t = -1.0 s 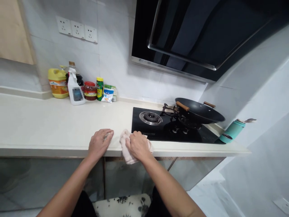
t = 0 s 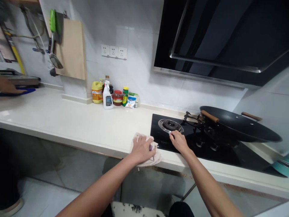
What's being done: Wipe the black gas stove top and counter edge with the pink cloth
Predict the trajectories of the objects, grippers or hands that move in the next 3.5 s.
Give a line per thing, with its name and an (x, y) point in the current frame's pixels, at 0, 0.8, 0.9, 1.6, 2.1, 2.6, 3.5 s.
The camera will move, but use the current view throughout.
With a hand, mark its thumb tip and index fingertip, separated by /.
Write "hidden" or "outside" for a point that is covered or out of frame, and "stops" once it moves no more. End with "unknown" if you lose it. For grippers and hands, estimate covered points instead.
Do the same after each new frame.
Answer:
pink cloth: (147, 151) (150, 121) (150, 118) (146, 129) (125, 142) (132, 116) (111, 134)
left hand: (154, 149)/(153, 141) (156, 118)/(153, 116) (156, 116)/(153, 114) (152, 128)/(149, 123) (131, 142)/(129, 130) (137, 115)/(133, 111) (119, 133)/(116, 125)
right hand: (171, 135)/(170, 136) (170, 116)/(169, 116) (166, 118)/(165, 119) (164, 121)/(163, 122) (157, 128)/(156, 130) (147, 141)/(149, 142) (156, 134)/(157, 135)

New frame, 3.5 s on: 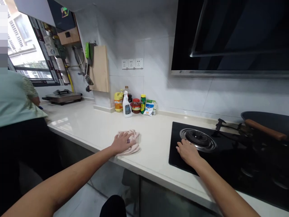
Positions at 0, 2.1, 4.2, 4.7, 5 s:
pink cloth: (129, 143) (106, 151) (116, 154) (162, 174) (214, 197)
left hand: (136, 142)/(134, 134) (106, 159)/(108, 146) (118, 161)/(117, 150) (164, 181)/(169, 171) (220, 201)/(222, 191)

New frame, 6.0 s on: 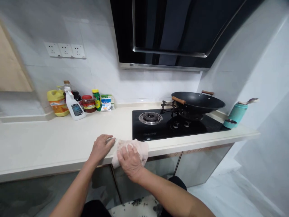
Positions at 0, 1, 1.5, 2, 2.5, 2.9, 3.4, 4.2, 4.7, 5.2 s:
pink cloth: (132, 153) (212, 140) (184, 142) (131, 154) (156, 140) (194, 134) (184, 127) (172, 119) (160, 115) (137, 114)
right hand: (122, 159)/(118, 152) (208, 146)/(209, 136) (182, 151)/(180, 141) (124, 155)/(121, 144) (156, 138)/(152, 131) (194, 128)/(193, 125) unknown

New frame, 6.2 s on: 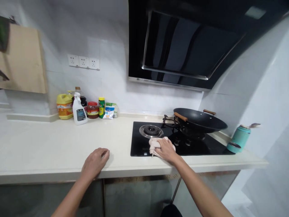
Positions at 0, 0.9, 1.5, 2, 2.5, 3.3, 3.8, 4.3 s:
pink cloth: (159, 146) (166, 135) (147, 125) (137, 128) (138, 136) (143, 152) (148, 145) (162, 143)
right hand: (156, 149)/(156, 143) (163, 132)/(164, 131) (146, 125)/(148, 123) (134, 128)/(135, 126) (135, 137)/(135, 133) (141, 153)/(143, 150) (147, 135)/(146, 140) (165, 135)/(165, 135)

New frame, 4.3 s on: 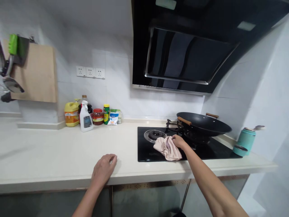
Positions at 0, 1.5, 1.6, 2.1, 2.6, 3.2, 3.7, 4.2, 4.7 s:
pink cloth: (168, 148) (173, 138) (172, 138) (152, 152) (147, 159) (197, 160) (194, 148) (191, 159) (148, 158)
right hand: (171, 139)/(170, 139) (167, 135)/(168, 136) (166, 136)/(168, 137) (145, 154)/(145, 151) (140, 163)/(140, 159) (191, 156)/(192, 156) (189, 143)/(188, 143) (182, 153)/(185, 154) (141, 160)/(145, 156)

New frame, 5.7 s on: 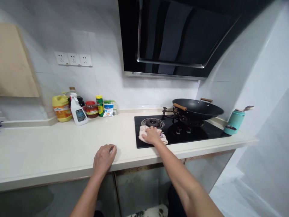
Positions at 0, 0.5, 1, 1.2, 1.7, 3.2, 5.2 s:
pink cloth: (151, 135) (139, 151) (168, 145) (186, 140) (207, 136) (169, 123) (199, 129)
right hand: (143, 135)/(146, 132) (129, 154)/(132, 149) (163, 142)/(165, 142) (180, 135)/(182, 135) (200, 130)/(206, 127) (163, 122)/(166, 120) (194, 127)/(197, 125)

